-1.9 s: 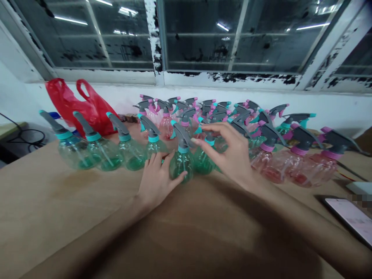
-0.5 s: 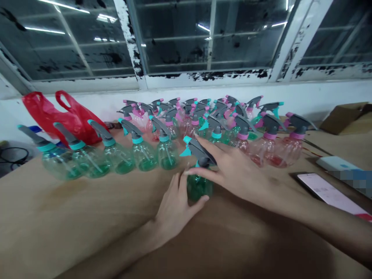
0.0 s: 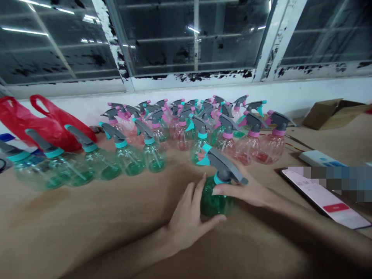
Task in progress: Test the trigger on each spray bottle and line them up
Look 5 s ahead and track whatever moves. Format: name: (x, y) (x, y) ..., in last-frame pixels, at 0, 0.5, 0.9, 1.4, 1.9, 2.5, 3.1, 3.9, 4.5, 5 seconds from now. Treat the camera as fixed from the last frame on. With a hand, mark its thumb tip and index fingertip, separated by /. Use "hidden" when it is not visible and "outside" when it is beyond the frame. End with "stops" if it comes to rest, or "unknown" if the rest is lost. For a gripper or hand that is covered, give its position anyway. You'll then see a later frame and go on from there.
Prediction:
green spray bottle with teal trigger: (217, 191) (222, 185) (220, 177) (221, 175) stops
left hand: (224, 217)/(205, 176) (227, 216)/(210, 171) (205, 206)/(199, 175) (204, 204)/(200, 180) unknown
right hand: (211, 190)/(204, 158) (208, 166)/(204, 159) (209, 160)/(206, 155) (210, 160)/(202, 150) (212, 158)/(209, 161) (211, 158)/(203, 152) (212, 159)/(204, 152) (211, 159)/(203, 150) (212, 158)/(210, 160) (213, 159)/(207, 154)

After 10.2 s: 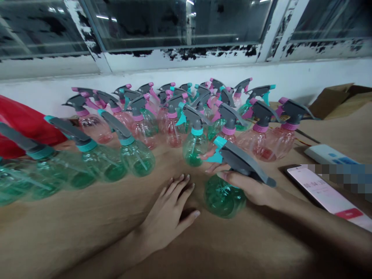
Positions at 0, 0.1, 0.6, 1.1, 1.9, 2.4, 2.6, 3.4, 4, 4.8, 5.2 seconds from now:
green spray bottle with teal trigger: (227, 189) (227, 189) (227, 189) (227, 189) (227, 190) (227, 191) (227, 191) (227, 191) (199, 178) (173, 166) (167, 154)
left hand: (197, 212)/(194, 186) (197, 212)/(195, 186) (198, 212)/(195, 186) (198, 213)/(195, 186) (197, 212)/(195, 186) (198, 212)/(195, 186) (198, 212)/(195, 186) (197, 213)/(194, 186) (198, 214)/(194, 188) (179, 237)/(179, 213) (176, 236)/(179, 212)
right hand: (221, 175)/(209, 165) (220, 174)/(206, 161) (221, 175)/(205, 160) (220, 174)/(206, 160) (220, 174)/(205, 159) (219, 175)/(213, 170) unknown

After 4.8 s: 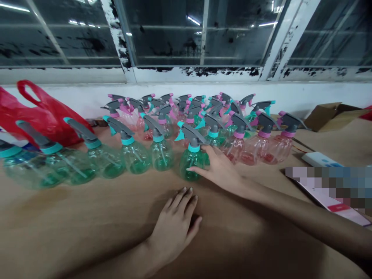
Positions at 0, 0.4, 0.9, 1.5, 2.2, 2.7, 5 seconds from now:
green spray bottle with teal trigger: (194, 159) (187, 150) (186, 148) stops
green spray bottle with teal trigger: (213, 141) (213, 141) (213, 141) (210, 144) (217, 158) (238, 196) hidden
left hand: (199, 217)/(197, 199) (196, 217)/(197, 198) (194, 217)/(197, 198) (193, 217)/(197, 197) (208, 224)/(213, 206) (238, 223)/(222, 180) (221, 207)/(218, 179)
right hand: (191, 169)/(200, 151) (185, 158)/(192, 142) (185, 154)/(192, 134) (213, 143)/(220, 134) (213, 159)/(223, 149) (235, 203)/(238, 174) unknown

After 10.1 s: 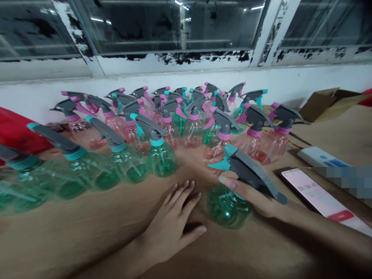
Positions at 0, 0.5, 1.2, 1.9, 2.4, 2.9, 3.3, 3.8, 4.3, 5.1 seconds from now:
right hand: (222, 182)/(211, 167) (222, 178)/(223, 179) (223, 182)/(218, 173) (223, 181)/(215, 165) (224, 181)/(214, 166) (225, 188)/(211, 165) (220, 180)/(219, 177) (222, 181)/(213, 165) (222, 180)/(213, 164) (222, 182)/(215, 169)

